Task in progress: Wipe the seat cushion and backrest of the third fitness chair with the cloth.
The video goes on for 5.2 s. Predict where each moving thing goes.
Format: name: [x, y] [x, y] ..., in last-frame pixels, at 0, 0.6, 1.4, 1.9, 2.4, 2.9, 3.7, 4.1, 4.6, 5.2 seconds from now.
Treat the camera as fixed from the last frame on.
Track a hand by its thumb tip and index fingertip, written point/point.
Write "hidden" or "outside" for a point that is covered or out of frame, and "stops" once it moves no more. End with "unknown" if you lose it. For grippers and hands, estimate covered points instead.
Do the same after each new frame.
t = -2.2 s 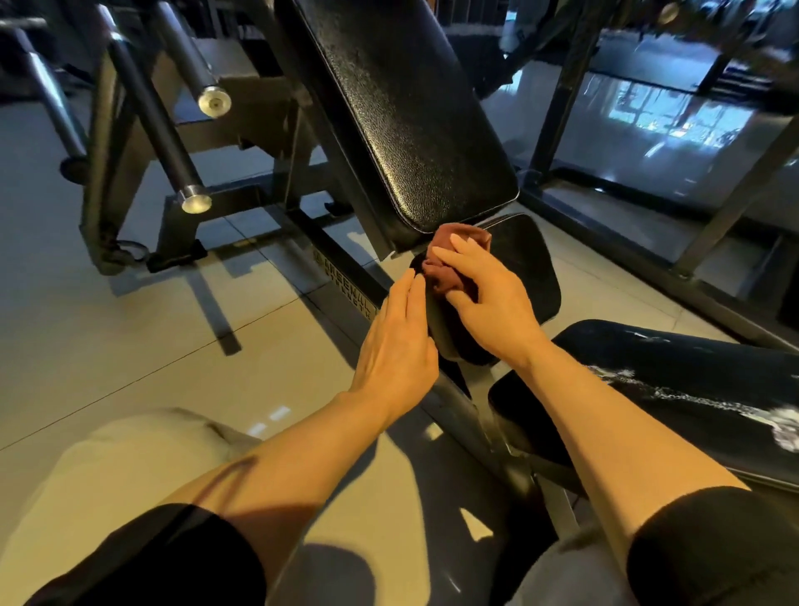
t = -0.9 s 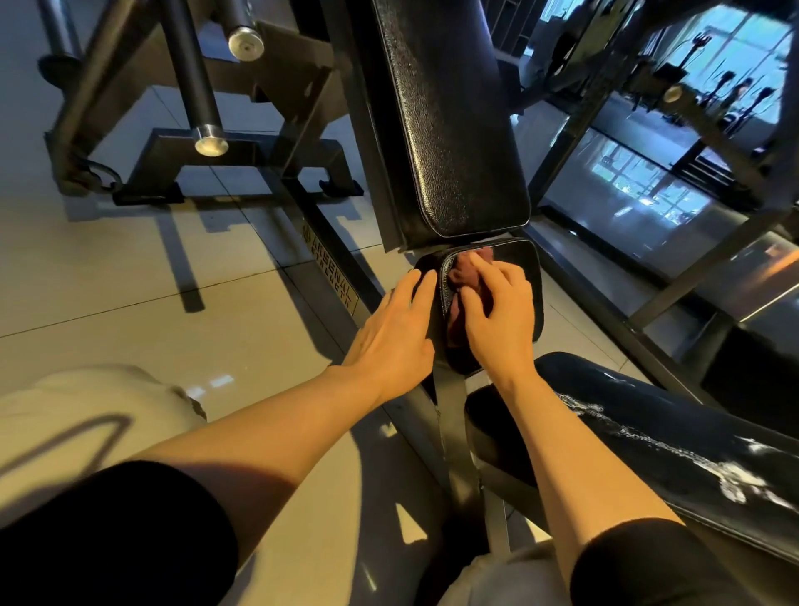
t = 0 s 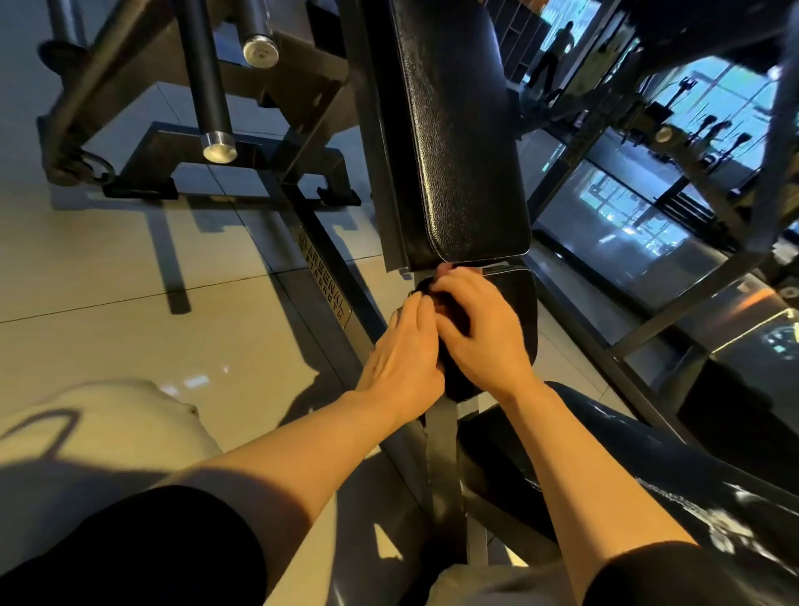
reddish-brown cloth: [449, 274] [465, 301] [500, 289] [455, 294] [449, 304] [477, 293] [454, 319] [516, 305] [436, 343] [449, 323]
left hand: [435, 356]/[437, 292] [434, 336]/[436, 273] [469, 348]/[446, 276] [446, 354]/[438, 278] [432, 343]/[428, 270] [433, 349]/[428, 276] [431, 354]/[433, 283] [433, 355]/[439, 283] [424, 364]/[431, 303] [434, 375]/[441, 304]
right hand: [430, 307]/[428, 281] [445, 305]/[460, 267] [485, 277]/[491, 261] [440, 299]/[441, 277] [443, 325]/[436, 274] [472, 305]/[491, 262] [453, 326]/[459, 275] [511, 305]/[539, 265] [435, 374]/[422, 332] [439, 369]/[442, 310]

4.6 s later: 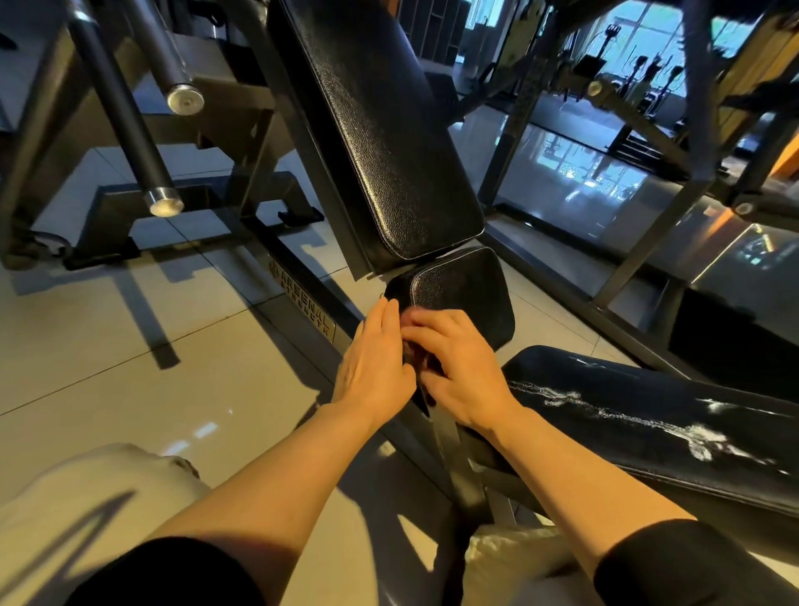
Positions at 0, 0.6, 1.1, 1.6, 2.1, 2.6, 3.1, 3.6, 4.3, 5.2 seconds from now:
reddish-brown cloth: [413, 337] [421, 315] [446, 330] [466, 299] [484, 318] [449, 308] [450, 289] [436, 336] [757, 486] [739, 433]
left hand: [407, 360]/[400, 301] [419, 367]/[409, 300] [426, 372]/[412, 290] [425, 366]/[434, 321] [434, 349]/[441, 315] [406, 363]/[427, 301] [375, 327]/[408, 277] [395, 327]/[421, 298] [590, 460]/[637, 409] [632, 464]/[666, 452]
right hand: [419, 366]/[398, 330] [422, 360]/[412, 306] [438, 363]/[446, 305] [458, 326]/[465, 284] [470, 341]/[475, 308] [441, 333]/[457, 287] [446, 315]/[452, 273] [426, 367]/[439, 317] [713, 494]/[793, 446] [714, 439]/[743, 438]

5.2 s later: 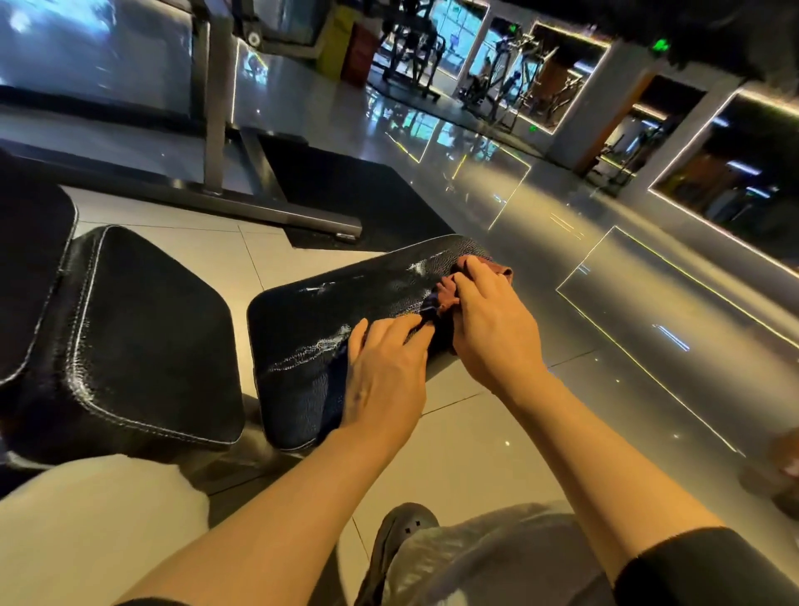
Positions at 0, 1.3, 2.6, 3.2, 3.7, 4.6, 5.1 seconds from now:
reddish-brown cloth: [454, 287] [448, 287] [415, 258] [418, 244] [421, 248] [373, 285] [397, 296]
left hand: [418, 351]/[427, 327] [388, 361]/[374, 312] [371, 378]/[342, 354] [366, 374]/[343, 355] [367, 376]/[345, 354] [358, 381]/[341, 356] [359, 390]/[342, 363]
right hand: [453, 303]/[451, 286] [457, 302]/[442, 274] [403, 263]/[415, 254] [394, 265]/[404, 250] [398, 269]/[408, 252] [375, 307]/[370, 284] [398, 321]/[397, 298]

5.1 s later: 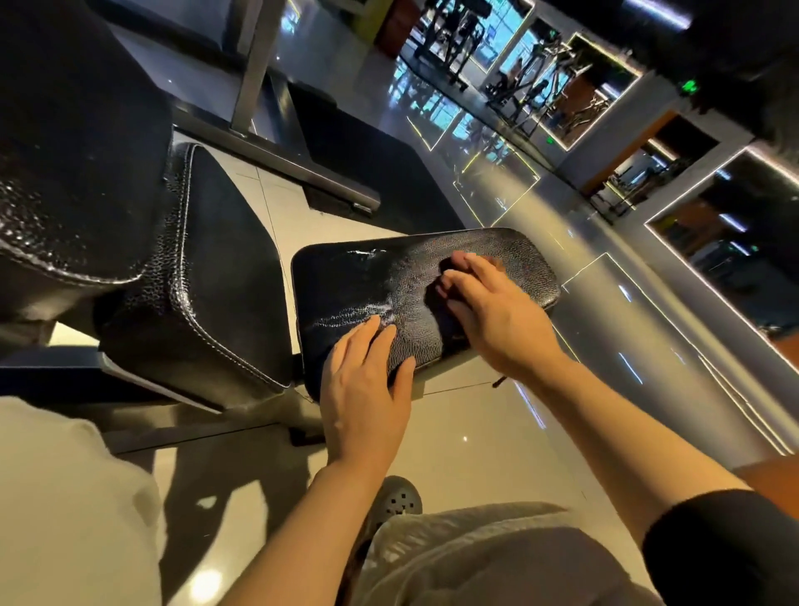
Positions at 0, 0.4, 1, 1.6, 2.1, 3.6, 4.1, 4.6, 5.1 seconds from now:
reddish-brown cloth: [453, 275] [413, 306] [378, 297] [410, 250] [392, 237] [367, 246] [337, 313] [344, 344] [407, 311]
left hand: [406, 358]/[390, 329] [373, 379]/[371, 347] [367, 392]/[358, 365] [364, 385]/[355, 359] [365, 384]/[355, 356] [350, 398]/[342, 367] [334, 479]/[326, 418] [328, 486]/[315, 408] [338, 475]/[334, 399]
right hand: [452, 300]/[450, 278] [379, 348]/[381, 319] [367, 330]/[362, 302] [399, 270]/[397, 250] [382, 260]/[379, 241] [329, 278]/[323, 254] [313, 363]/[298, 329] [332, 392]/[314, 353] [394, 350]/[385, 318]

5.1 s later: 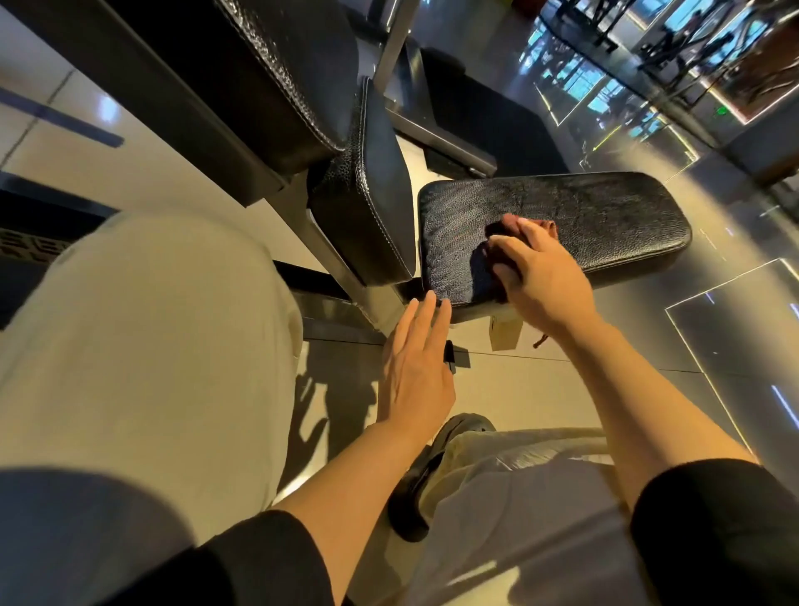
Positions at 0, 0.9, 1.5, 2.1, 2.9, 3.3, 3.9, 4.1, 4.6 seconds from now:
reddish-brown cloth: [518, 232] [605, 213] [616, 193] [547, 181] [522, 169] [556, 169] [576, 196] [545, 206] [596, 218]
left hand: [439, 357]/[445, 292] [500, 338]/[519, 279] [540, 283]/[575, 236] [490, 277]/[530, 232] [457, 283]/[504, 236] [446, 292]/[502, 248] [467, 298]/[509, 257] [488, 294]/[527, 254] [575, 252]/[582, 205]
right hand: [500, 267]/[495, 239] [588, 242]/[582, 215] [565, 215]/[565, 199] [526, 207]/[521, 184] [480, 189]/[481, 171] [516, 190]/[515, 172] [531, 229]/[527, 204] [527, 237]/[520, 211] [563, 258]/[567, 215]

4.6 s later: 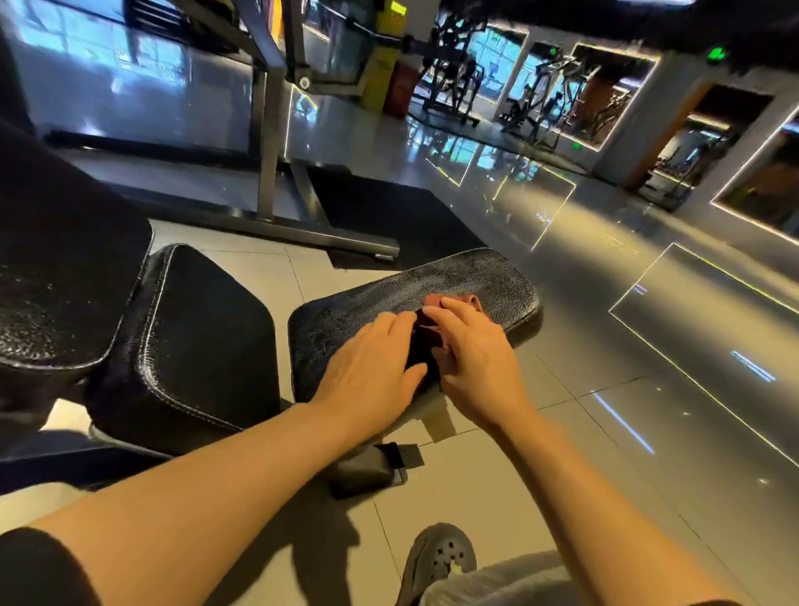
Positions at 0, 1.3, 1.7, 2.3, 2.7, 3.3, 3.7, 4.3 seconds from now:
reddish-brown cloth: [449, 309] [367, 338] [349, 337] [315, 359] [372, 343] [501, 313] [479, 319] [484, 308]
left hand: [433, 355]/[426, 305] [323, 290]/[338, 269] [300, 263]/[318, 271] [304, 257]/[333, 257] [386, 326]/[366, 303] [477, 313]/[477, 269] [434, 351]/[425, 302] [426, 359]/[420, 305]
right hand: [434, 355]/[423, 313] [394, 310]/[381, 320] [407, 262]/[390, 272] [325, 334]/[329, 319] [410, 262]/[393, 269] [538, 282]/[534, 255] [458, 289]/[481, 249] [455, 280]/[464, 255]

